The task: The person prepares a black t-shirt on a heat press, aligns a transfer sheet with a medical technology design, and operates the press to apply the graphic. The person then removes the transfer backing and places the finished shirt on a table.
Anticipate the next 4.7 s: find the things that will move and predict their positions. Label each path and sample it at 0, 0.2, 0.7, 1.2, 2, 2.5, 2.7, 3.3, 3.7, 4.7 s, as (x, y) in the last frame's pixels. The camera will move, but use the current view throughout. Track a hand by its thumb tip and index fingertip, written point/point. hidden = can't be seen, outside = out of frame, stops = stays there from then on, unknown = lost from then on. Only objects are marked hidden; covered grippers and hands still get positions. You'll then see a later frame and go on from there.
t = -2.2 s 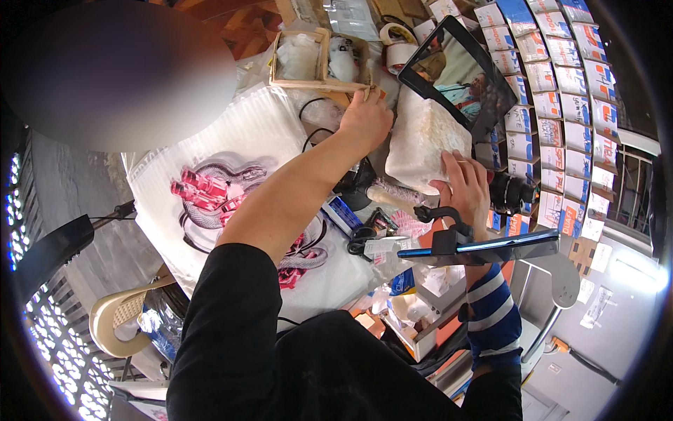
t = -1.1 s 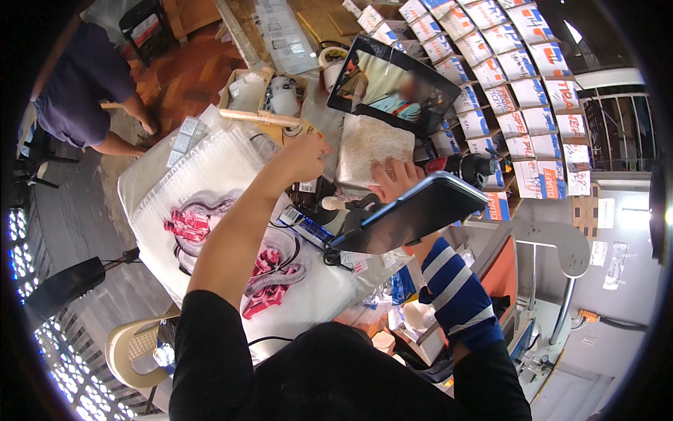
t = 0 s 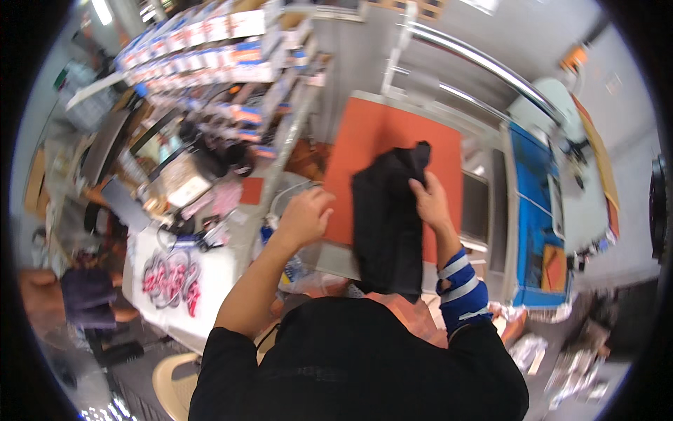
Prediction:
black t-shirt: (389, 221) (415, 232) (393, 321) (362, 303) (438, 275) (451, 239) (468, 239) (456, 228) (421, 222) (397, 192)
left hand: (331, 214)/(330, 196) (390, 207)/(393, 175) (358, 328)/(359, 299) (296, 286)/(293, 278) (309, 270)/(312, 255) (263, 176)/(255, 167) (271, 178)/(266, 174) (237, 177)/(235, 171) (281, 173)/(271, 174) (334, 97)/(332, 101)
right hand: (416, 182)/(417, 178) (460, 231)/(437, 208) (437, 330)/(433, 303) (475, 297)/(475, 291) (518, 278)/(519, 270) (555, 253)/(552, 250) (568, 245)/(564, 240) (547, 248)/(541, 246) (532, 244)/(531, 247) (471, 139)/(469, 147)

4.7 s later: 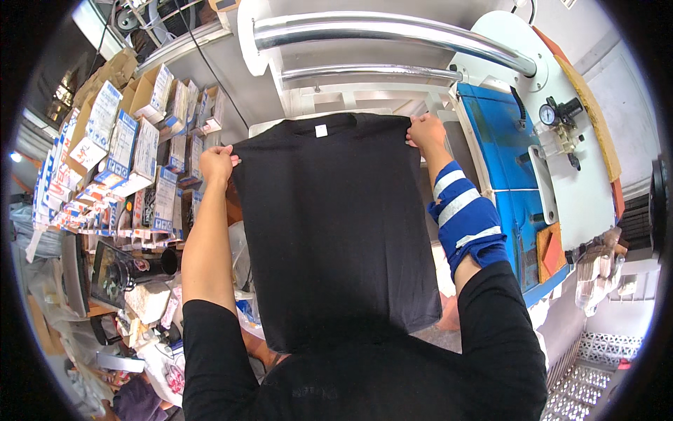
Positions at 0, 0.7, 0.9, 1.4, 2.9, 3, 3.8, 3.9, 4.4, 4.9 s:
left hand: (223, 151)/(224, 155) (305, 149)/(297, 129) (286, 175)/(271, 152) (253, 307)/(253, 310) (255, 312)/(260, 311) (256, 312)/(261, 312) (228, 194)/(257, 195) (240, 164)/(259, 165) (234, 154)/(244, 158) (225, 155)/(234, 163)
right hand: (403, 116)/(404, 126) (328, 146)/(339, 122) (372, 159)/(388, 136) (430, 280)/(429, 281) (446, 270)/(433, 272) (447, 271)/(433, 272) (407, 153)/(385, 162) (432, 148)/(430, 151) (397, 131)/(390, 137) (409, 126)/(409, 137)

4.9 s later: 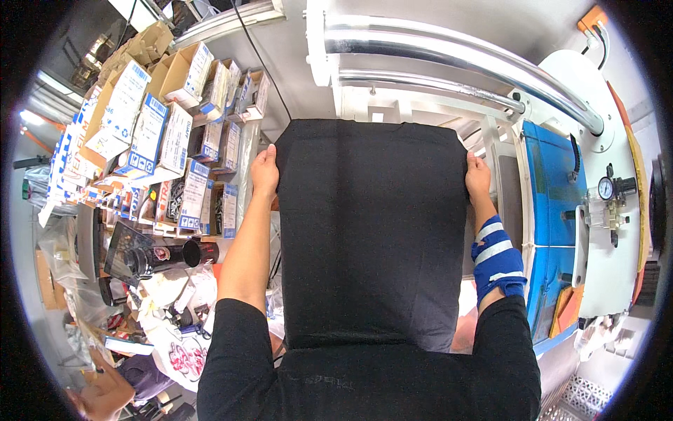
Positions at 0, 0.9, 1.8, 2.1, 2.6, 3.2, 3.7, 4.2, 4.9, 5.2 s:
black t-shirt: (370, 232) (366, 229) (370, 228) (373, 240) (372, 249) (376, 253) (376, 237) stops
small pink transfer sheet: hidden hidden hidden hidden hidden hidden hidden (204, 308) (379, 300) (414, 185)
left hand: (270, 145)/(278, 154) (271, 147)/(276, 158) (335, 255)/(330, 219) (287, 322)/(276, 306) (280, 325)/(284, 322) (280, 319)/(288, 311) (259, 305)/(256, 302) (215, 296)/(214, 293) (378, 294)/(384, 272) (396, 216)/(398, 198)
right hand: (468, 151)/(466, 161) (459, 151)/(459, 162) (409, 247)/(433, 214) (447, 318)/(458, 307) (460, 314)/(455, 315) (458, 310)/(451, 308) (475, 298)/(471, 299) (437, 315)/(439, 310) (393, 290)/(394, 285) (435, 182)/(436, 180)

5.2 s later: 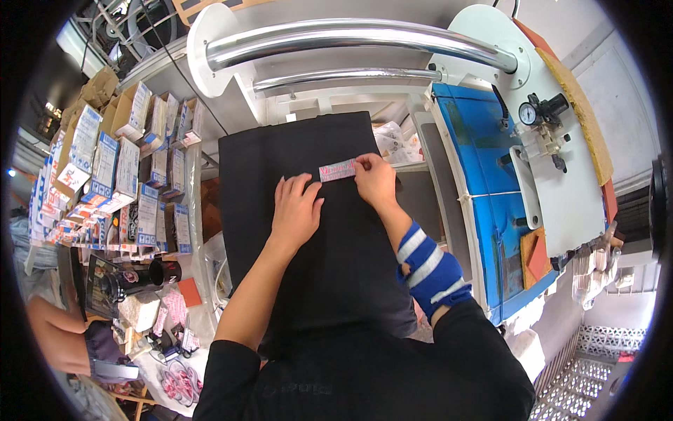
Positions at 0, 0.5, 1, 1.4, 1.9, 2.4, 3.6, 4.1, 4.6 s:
left hand: (321, 201)/(318, 184) (326, 188)/(322, 167) (322, 186)/(318, 168) (321, 186)/(317, 169) (321, 186)/(318, 169) (314, 179)/(316, 167) unknown
right hand: (356, 163)/(359, 162) (348, 189)/(357, 166) (348, 189)/(353, 168) (348, 189)/(353, 168) (349, 190)/(353, 169) (350, 181)/(353, 165) (353, 189)/(355, 168) (354, 184)/(357, 168) (487, 242)/(490, 236)

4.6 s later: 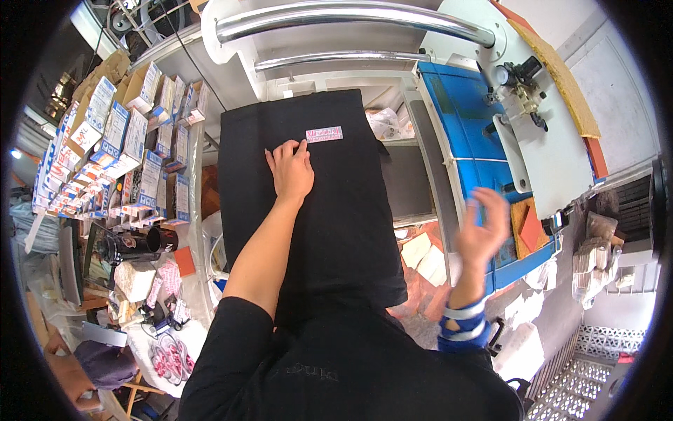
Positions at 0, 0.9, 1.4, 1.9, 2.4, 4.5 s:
small pink transfer sheet: (324, 134) (331, 147) hidden hidden hidden hidden
blue and white heat press head: (505, 149) (480, 163) (386, 186) (328, 192) (327, 200) (327, 200)
left hand: (307, 156)/(304, 143) (208, 258)/(207, 250) (256, 333)/(256, 329) (296, 365)/(297, 363) (337, 349)/(337, 349) (323, 375)/(324, 377)
right hand: (473, 202)/(475, 194) (510, 224)/(518, 225) (395, 269)/(480, 242) (357, 334)/(390, 318) unknown

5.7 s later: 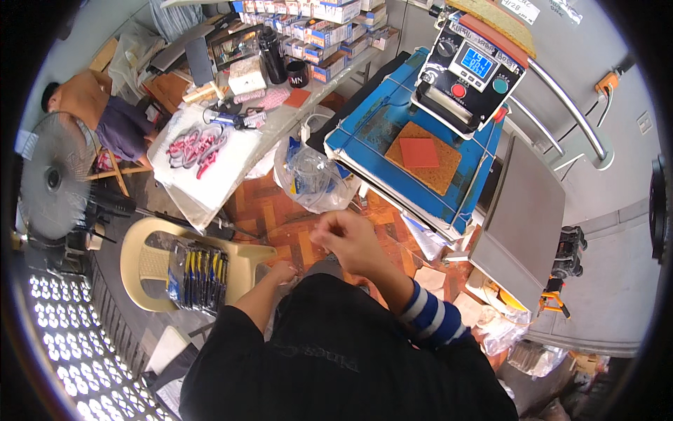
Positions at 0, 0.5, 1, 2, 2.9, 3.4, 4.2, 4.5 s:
red silicone pad: (419, 153) (419, 153) (419, 153) (490, 264) (514, 278) stops
red silicone pad: (297, 98) (297, 98) (287, 87) (496, 256) (515, 276) stops
left hand: (292, 270)/(293, 273) (293, 123)/(290, 124) (281, 100)/(279, 103) (466, 273)/(478, 263) (496, 280)/(505, 266) (476, 245)/(483, 224) (471, 242)/(478, 230) (480, 240)/(486, 227)
right hand: (312, 234)/(318, 236) (412, 287)/(415, 281) (438, 191)/(444, 184) (490, 270)/(487, 262) (510, 292)/(520, 286) (530, 293)/(541, 286) (531, 295)/(539, 289) (535, 291)/(543, 285)

